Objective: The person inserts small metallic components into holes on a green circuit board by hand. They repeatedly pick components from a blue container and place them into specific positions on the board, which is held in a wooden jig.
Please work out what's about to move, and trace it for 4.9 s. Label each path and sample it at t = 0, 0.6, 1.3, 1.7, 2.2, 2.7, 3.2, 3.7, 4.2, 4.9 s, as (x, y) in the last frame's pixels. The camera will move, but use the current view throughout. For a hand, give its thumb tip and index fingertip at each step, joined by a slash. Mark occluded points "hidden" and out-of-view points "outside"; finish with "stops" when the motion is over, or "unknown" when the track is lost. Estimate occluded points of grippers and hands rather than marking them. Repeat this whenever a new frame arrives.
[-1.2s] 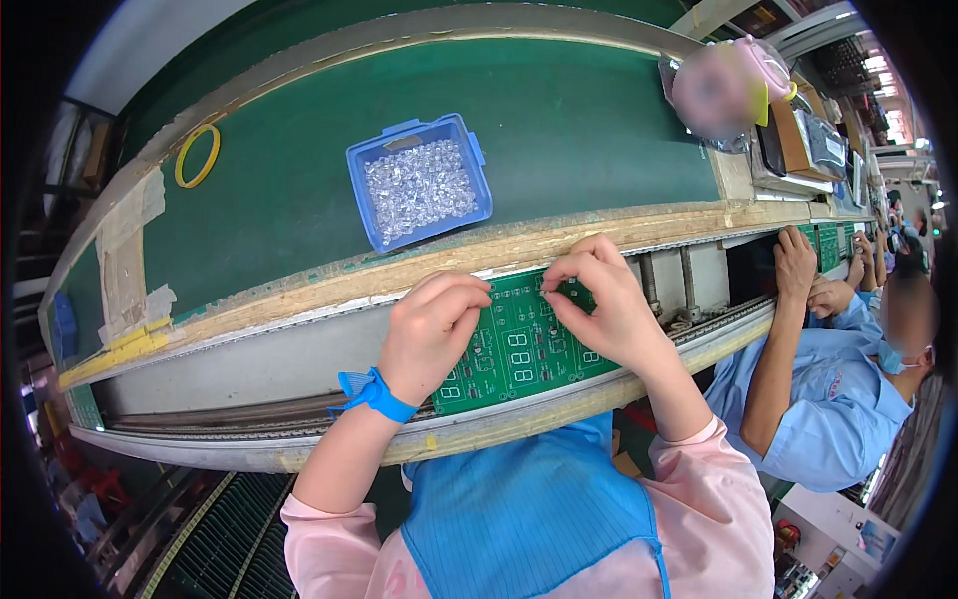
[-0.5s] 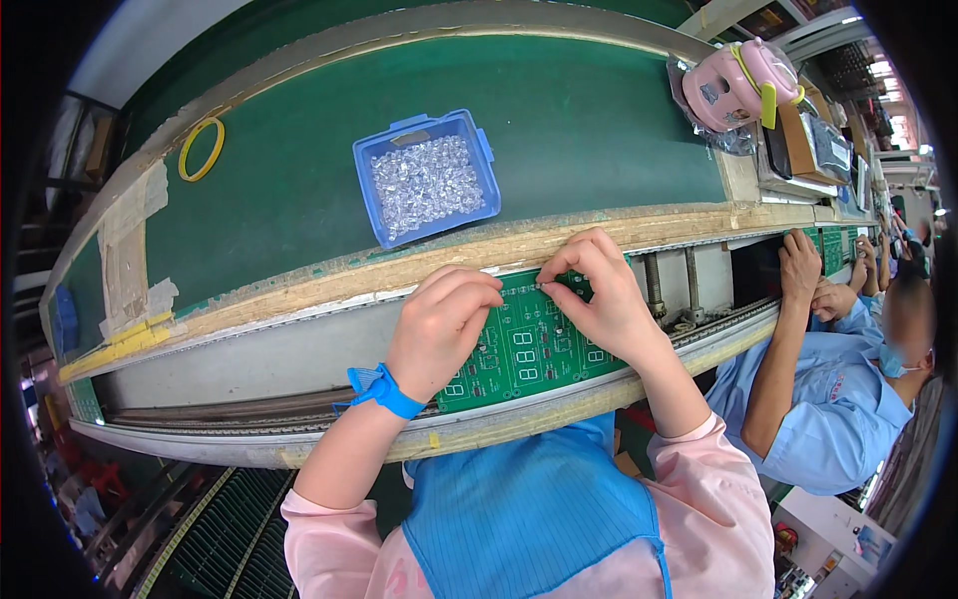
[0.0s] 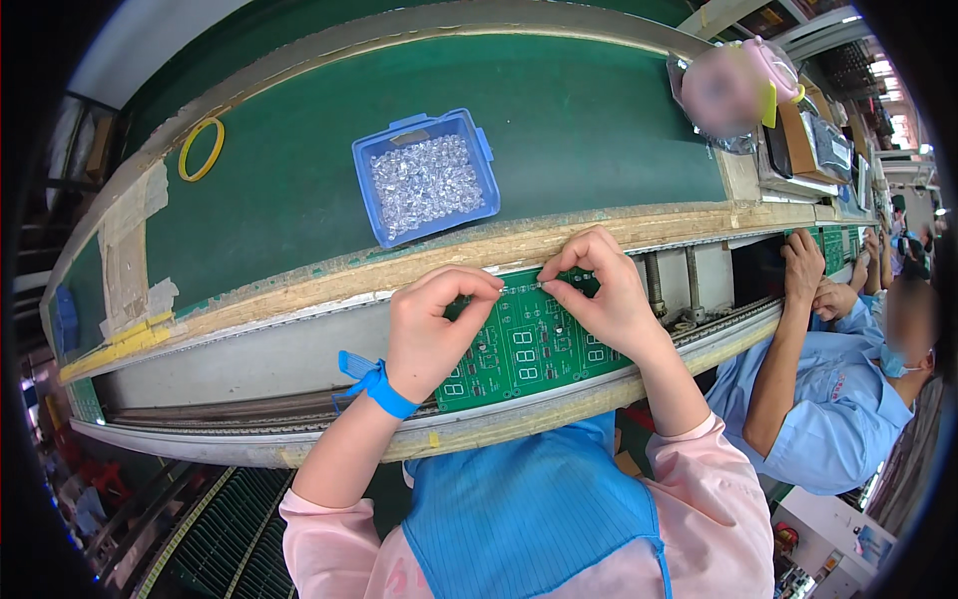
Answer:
left hand: (488, 298)/(489, 296) (486, 297)/(480, 294) (484, 290)/(483, 286) (482, 294)/(490, 290) (484, 293)/(490, 291) (492, 290)/(518, 258) (510, 287)/(538, 264) (510, 287)/(524, 270) (500, 289)/(511, 275) (432, 201)/(436, 185)
right hand: (551, 284)/(558, 270) (546, 292)/(545, 283) (453, 186)/(452, 180) (411, 196)/(417, 192) (402, 201)/(402, 197) (405, 198)/(399, 197) (466, 169)/(459, 158) (611, 305)/(606, 293) (609, 306)/(606, 295) (614, 318)/(609, 300)

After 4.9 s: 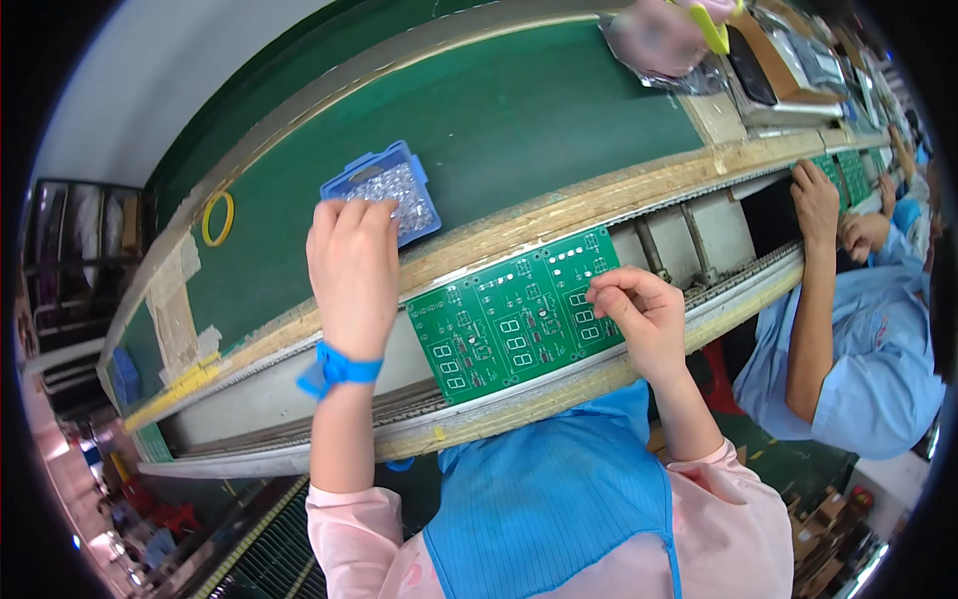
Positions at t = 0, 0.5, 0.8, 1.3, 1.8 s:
small clear LED component: (590, 288) (542, 341) (525, 370) (510, 317) (500, 281)
left hand: (396, 225)/(396, 210) (403, 210)/(398, 204) (407, 234)/(405, 219) (445, 303)/(441, 288) (449, 305)/(447, 289)
right hand: (595, 295)/(587, 279) (546, 351)/(525, 331) (534, 376)/(516, 363) (521, 345)/(510, 341) (519, 286)/(496, 262)

